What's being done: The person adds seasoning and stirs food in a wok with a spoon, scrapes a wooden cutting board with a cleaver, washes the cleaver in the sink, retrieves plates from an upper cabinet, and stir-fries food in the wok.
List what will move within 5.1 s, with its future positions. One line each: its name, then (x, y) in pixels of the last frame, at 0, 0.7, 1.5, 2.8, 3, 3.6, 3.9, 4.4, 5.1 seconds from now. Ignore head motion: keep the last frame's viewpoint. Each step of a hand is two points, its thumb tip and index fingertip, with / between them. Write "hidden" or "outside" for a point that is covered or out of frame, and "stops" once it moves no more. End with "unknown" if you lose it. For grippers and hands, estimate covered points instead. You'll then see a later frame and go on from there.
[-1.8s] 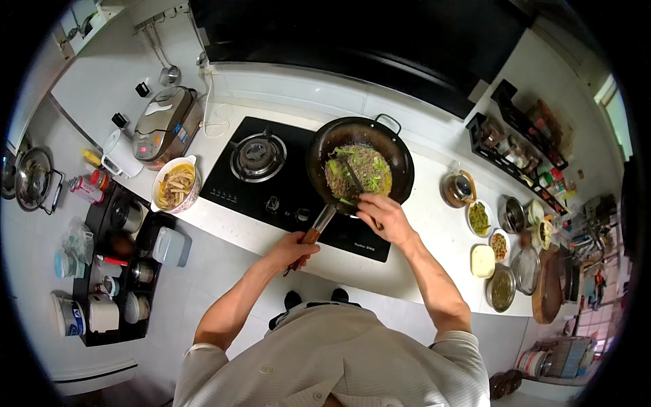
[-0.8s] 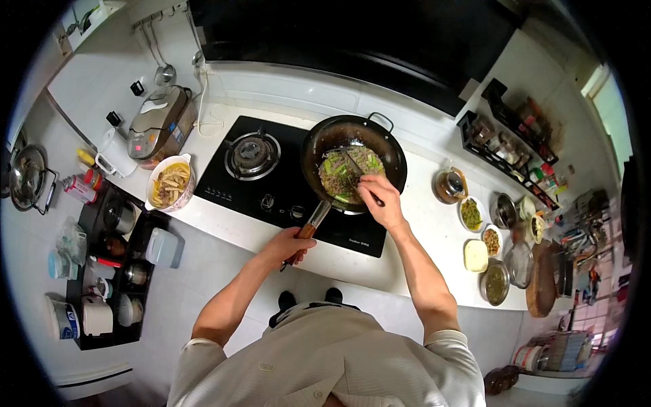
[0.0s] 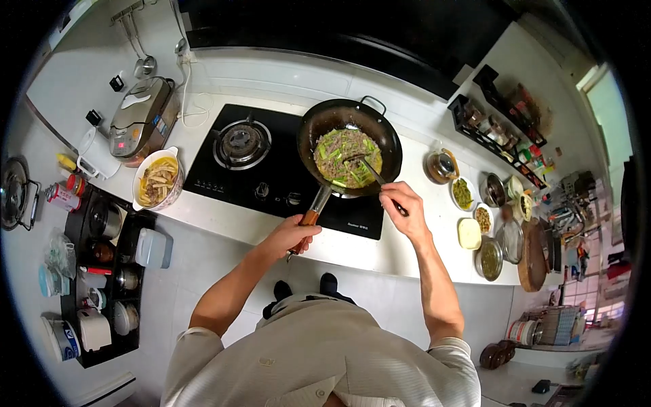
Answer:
black wok with wooden handle: (349, 149) (347, 147) (350, 146) (350, 147) (349, 148) (355, 149) (357, 149) (347, 149) (331, 144)
metal spatula: (373, 173) (374, 188) (362, 157) (375, 159) (377, 170) (385, 196) (445, 206) (440, 239) hidden
left hand: (320, 229)/(312, 230) (321, 229)/(313, 229) (319, 228)/(312, 230) (300, 215)/(312, 223) (296, 227)/(301, 230) (299, 219)/(311, 234) (296, 220)/(309, 235) (290, 242)/(297, 247) (279, 303)/(279, 303)
right hand: (387, 200)/(386, 197) (393, 217)/(392, 214) (369, 183)/(368, 180) (380, 189)/(381, 185) (386, 202)/(385, 198) (374, 232)/(375, 225) (423, 244)/(427, 238) (424, 246)/(430, 234) (311, 288)/(310, 291)

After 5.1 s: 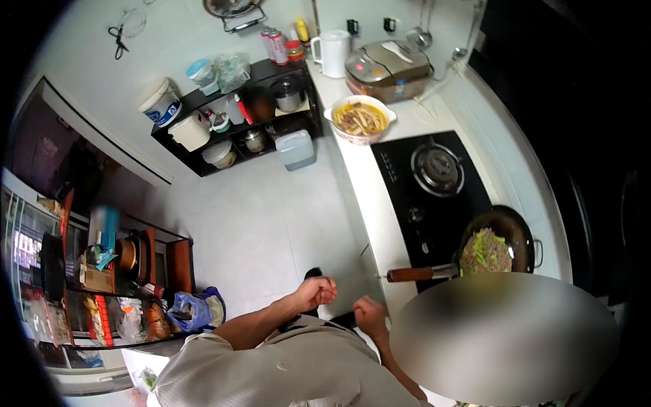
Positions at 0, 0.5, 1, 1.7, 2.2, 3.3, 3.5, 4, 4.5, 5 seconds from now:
black wok with wooden handle: (494, 244) (494, 244) (494, 244) (494, 244) (494, 244) (494, 244) (494, 244) (494, 244) (495, 262) (495, 267)
left hand: (331, 287)/(331, 287) (303, 243)/(304, 249) (250, 214)/(253, 219) (242, 128)/(244, 132) (253, 117)/(254, 121) (247, 165)/(245, 164) (254, 187)/(254, 186) (301, 228)/(299, 227) (414, 281)/(402, 283) (407, 279)/(405, 272)
right hand: (360, 307)/(356, 308) (354, 288)/(357, 287) (329, 257)/(333, 258) (301, 154)/(300, 155) (310, 190)/(310, 194) (241, 234)/(245, 237) (236, 270)/(237, 272) (215, 293)/(215, 291) (246, 329)/(246, 328) (310, 347)/(309, 347)

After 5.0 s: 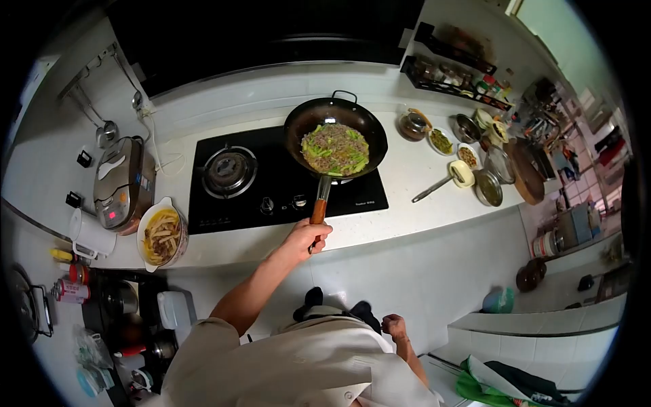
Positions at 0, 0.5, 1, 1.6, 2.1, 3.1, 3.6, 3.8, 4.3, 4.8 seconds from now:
cleaver with wooden handle: hidden hidden hidden (531, 161) (531, 161) (531, 161) (531, 161) (531, 160) (524, 159) (531, 177)
left hand: (331, 228)/(323, 229) (329, 211)/(319, 201) (465, 256)/(462, 248) (474, 257)/(473, 252) (512, 235)/(510, 232) (547, 226)/(545, 226) (548, 196)/(545, 194) (542, 190)/(540, 189) (532, 192)/(528, 195) (532, 193)/(529, 199)
right hand: (384, 318)/(384, 318) (401, 297)/(400, 296) (430, 320)/(429, 321) (433, 331)/(434, 330) (485, 297)/(483, 298) (529, 267)/(527, 268) (548, 202)/(549, 199) (547, 178)/(548, 173) (539, 174)/(539, 171) (547, 189)/(545, 183)

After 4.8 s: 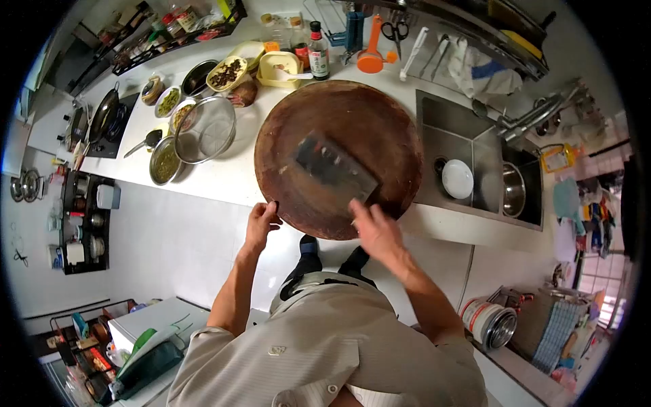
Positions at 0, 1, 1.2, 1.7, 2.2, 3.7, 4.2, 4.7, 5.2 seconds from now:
cleaver with wooden handle: (337, 171) (288, 171) (335, 152) (287, 157) (419, 138) (397, 125) (334, 135) (315, 141) (373, 149)
right hand: (359, 223)/(354, 203) (301, 217)/(299, 197) (339, 200)/(343, 179) (295, 203)/(294, 183) (397, 167)/(409, 155) (379, 159)/(388, 143) (327, 178)/(333, 161) (310, 185)/(318, 168) (360, 196)/(369, 179)

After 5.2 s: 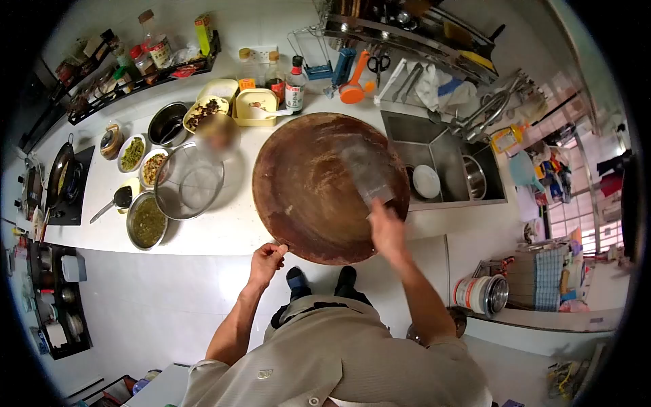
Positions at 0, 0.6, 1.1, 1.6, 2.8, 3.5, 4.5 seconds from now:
cleaver with wooden handle: (366, 173) (399, 176) (370, 213) (348, 236) (326, 200) (401, 152) (363, 222)
left hand: (286, 247)/(282, 255) (286, 246)/(282, 256) (285, 244)/(281, 254) (284, 244)/(279, 254) (286, 244)/(281, 254) (288, 245)/(285, 258) (378, 245)/(382, 259)
right hand: (373, 217)/(376, 200) (401, 214)/(408, 199) (393, 250)/(388, 234) (382, 268)/(375, 254) (355, 241)/(352, 222) (397, 186)/(402, 175) (393, 251)/(385, 237)

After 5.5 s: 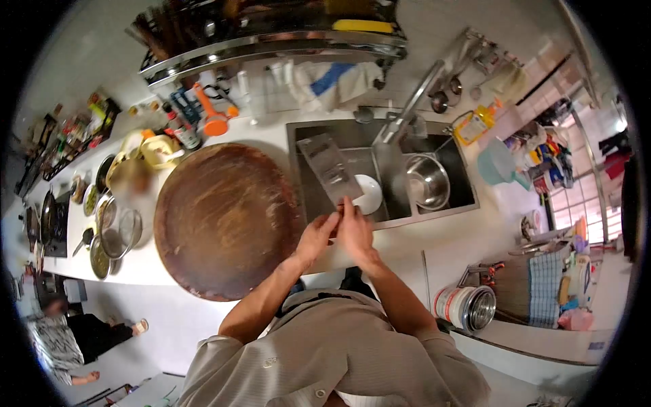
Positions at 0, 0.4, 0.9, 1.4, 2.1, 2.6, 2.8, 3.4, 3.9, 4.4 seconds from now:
cleaver with wooden handle: (332, 171) (351, 177) (362, 168) (364, 167) (364, 168) (373, 174) (365, 177) (358, 171) (352, 180) (337, 174)
left hand: (335, 216)/(337, 219) (361, 196)/(363, 202) (373, 194)/(367, 196) (368, 187)/(366, 190) (355, 196)/(351, 193) (355, 206)/(354, 200) (352, 212)/(346, 206) (370, 196)/(371, 205) (331, 217)/(325, 213) (255, 306)/(265, 309)
right hand: (341, 217)/(347, 198) (402, 176)/(400, 173) (380, 125)/(381, 105) (381, 126)/(381, 104) (380, 126)/(382, 104) (387, 123)/(384, 113) (390, 118)/(391, 111) (377, 230)/(366, 224) (375, 236)/(378, 232) (359, 226)/(364, 220)

